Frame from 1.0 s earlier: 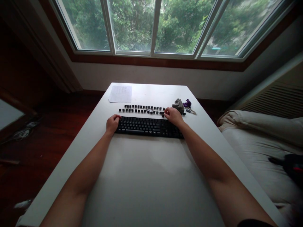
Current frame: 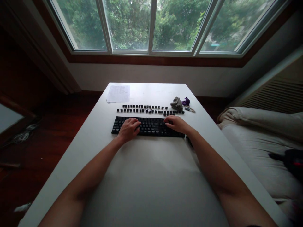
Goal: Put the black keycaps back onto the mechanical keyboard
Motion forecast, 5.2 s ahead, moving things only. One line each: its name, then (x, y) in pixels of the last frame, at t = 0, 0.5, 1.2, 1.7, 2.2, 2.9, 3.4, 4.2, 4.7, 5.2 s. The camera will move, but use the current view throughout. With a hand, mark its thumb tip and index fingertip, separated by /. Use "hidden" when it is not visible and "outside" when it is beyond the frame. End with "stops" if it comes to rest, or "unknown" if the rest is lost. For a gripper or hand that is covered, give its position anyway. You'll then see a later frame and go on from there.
black keycap: (165, 121) (165, 122) (161, 120) (157, 119) hidden hidden hidden hidden hidden hidden
black keycap: hidden hidden hidden hidden (165, 112) (165, 112) (165, 112) (164, 111) (161, 114) (159, 120)
left hand: (139, 128)/(142, 124) (158, 135)/(160, 124) (154, 134)/(156, 123) (149, 132)/(151, 122) (149, 131)/(150, 121) (151, 133)/(151, 122) (149, 132)/(150, 122) stops
right hand: (166, 124)/(165, 123) (167, 125)/(166, 124) (163, 124)/(163, 123) (159, 122)/(157, 120) (150, 126)/(152, 114) (149, 132)/(153, 121) (163, 118)/(161, 116) (166, 115)/(165, 114) (162, 115)/(161, 114) (160, 121)/(158, 120)

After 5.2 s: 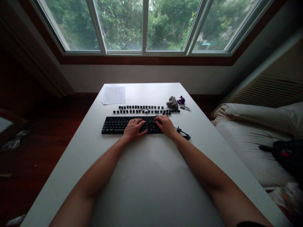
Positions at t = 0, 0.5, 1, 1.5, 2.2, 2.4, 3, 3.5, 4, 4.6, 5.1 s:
right hand: (157, 121)/(154, 120) (158, 124)/(154, 122) (157, 122)/(155, 120) (156, 122)/(154, 121) (157, 122)/(155, 120) (159, 122)/(157, 122) (152, 125)/(153, 113) (148, 131)/(149, 119) (163, 113)/(161, 112) (165, 114)/(165, 113) (164, 113)/(162, 111)

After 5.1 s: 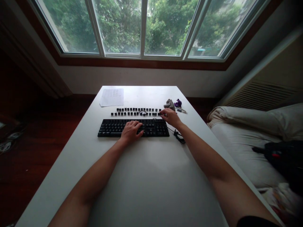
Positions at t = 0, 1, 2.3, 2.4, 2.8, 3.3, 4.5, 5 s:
black keycap: (160, 113) (155, 122) hidden hidden hidden hidden hidden hidden
black keycap: hidden (164, 115) (164, 115) (164, 115) (164, 115) (164, 115) (160, 122) (160, 122)
right hand: (162, 115)/(160, 113) (159, 126)/(157, 125) (147, 138)/(151, 125) (147, 138)/(151, 125) (163, 121)/(161, 118) (166, 118)/(165, 115) (162, 126)/(161, 125) (161, 126)/(160, 125)

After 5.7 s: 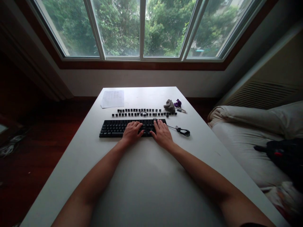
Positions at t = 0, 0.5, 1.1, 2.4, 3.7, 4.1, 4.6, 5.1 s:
black keycap: (167, 116) (167, 116) (167, 116) (165, 120) stops
right hand: (151, 131)/(155, 121) (150, 132)/(156, 122) (155, 126)/(157, 119) (166, 122)/(164, 121) (166, 121)/(165, 121) (164, 121)/(166, 120) stops

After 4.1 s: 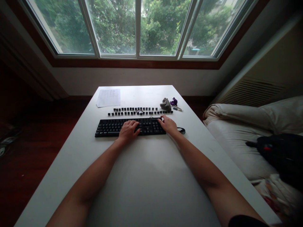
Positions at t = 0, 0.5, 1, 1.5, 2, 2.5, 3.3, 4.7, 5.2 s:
right hand: (159, 119)/(161, 117) (158, 120)/(160, 118) (159, 120)/(160, 119) (159, 120)/(160, 118) (162, 120)/(160, 118) (161, 119)/(160, 117) (160, 120)/(161, 117) (159, 121)/(159, 119) (155, 123)/(155, 119)

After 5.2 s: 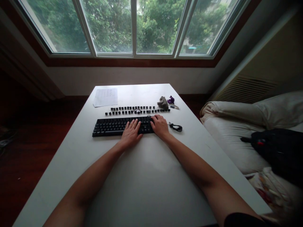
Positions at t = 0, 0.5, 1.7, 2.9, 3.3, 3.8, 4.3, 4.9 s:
black keycap: (169, 110) (169, 110) (167, 110) (158, 115) (156, 115) (155, 116) (165, 109) (166, 110)
right hand: (152, 121)/(151, 118) (151, 122)/(149, 121) (167, 112)/(166, 109) (157, 117)/(158, 117) (156, 116)/(156, 116) (155, 117)/(156, 117) (164, 109)/(164, 109) (166, 111)/(166, 109)

